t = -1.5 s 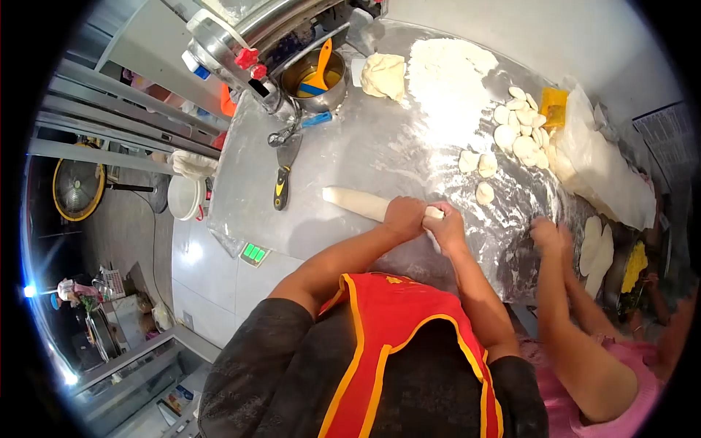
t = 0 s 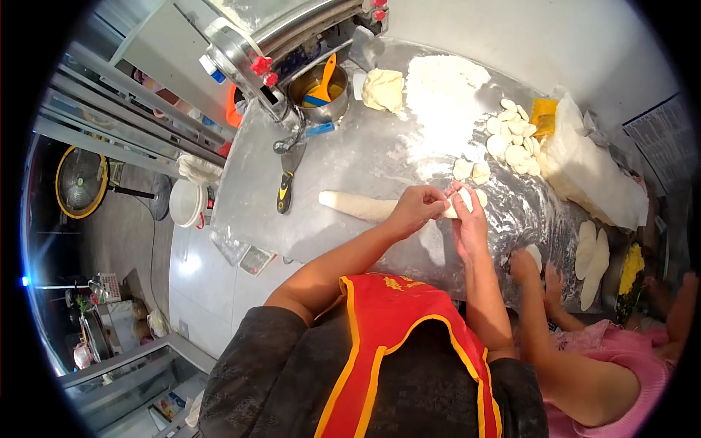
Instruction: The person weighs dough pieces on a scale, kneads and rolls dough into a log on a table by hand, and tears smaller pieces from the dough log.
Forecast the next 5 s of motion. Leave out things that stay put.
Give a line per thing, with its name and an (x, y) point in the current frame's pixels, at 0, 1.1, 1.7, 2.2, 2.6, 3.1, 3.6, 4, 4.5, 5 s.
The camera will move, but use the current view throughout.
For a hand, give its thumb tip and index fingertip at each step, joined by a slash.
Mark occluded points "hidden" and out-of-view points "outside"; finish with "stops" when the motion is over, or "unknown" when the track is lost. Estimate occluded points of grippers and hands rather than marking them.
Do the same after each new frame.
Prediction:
left hand: (447, 205)/(444, 206) (458, 212)/(454, 214) (451, 214)/(450, 215) (453, 212)/(450, 209) (454, 218)/(451, 216) (450, 218)/(449, 215) stops
right hand: (457, 194)/(456, 184) (469, 200)/(469, 189) (465, 206)/(468, 191) (469, 206)/(469, 189) (467, 207)/(470, 189) (466, 206)/(467, 188) (459, 207)/(460, 189) stops

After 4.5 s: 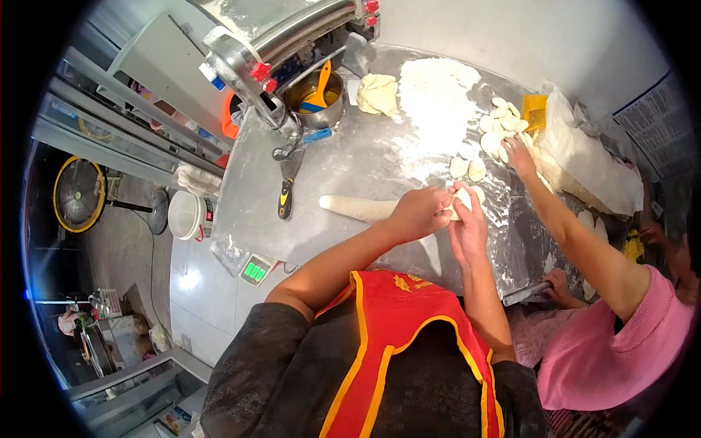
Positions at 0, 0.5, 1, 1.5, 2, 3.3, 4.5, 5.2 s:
left hand: (445, 213)/(439, 207) (446, 211)/(442, 207) (442, 208)/(440, 205) (439, 210)/(439, 206) (432, 204)/(436, 204) (303, 133)/(309, 131) (415, 226)/(413, 205) (412, 218)/(406, 214)
right hand: (457, 200)/(456, 185) (458, 199)/(457, 185) (457, 199)/(456, 184) (456, 201)/(453, 186) (452, 200)/(452, 187) (443, 210)/(453, 198) (412, 215)/(415, 201) (415, 212)/(415, 206)

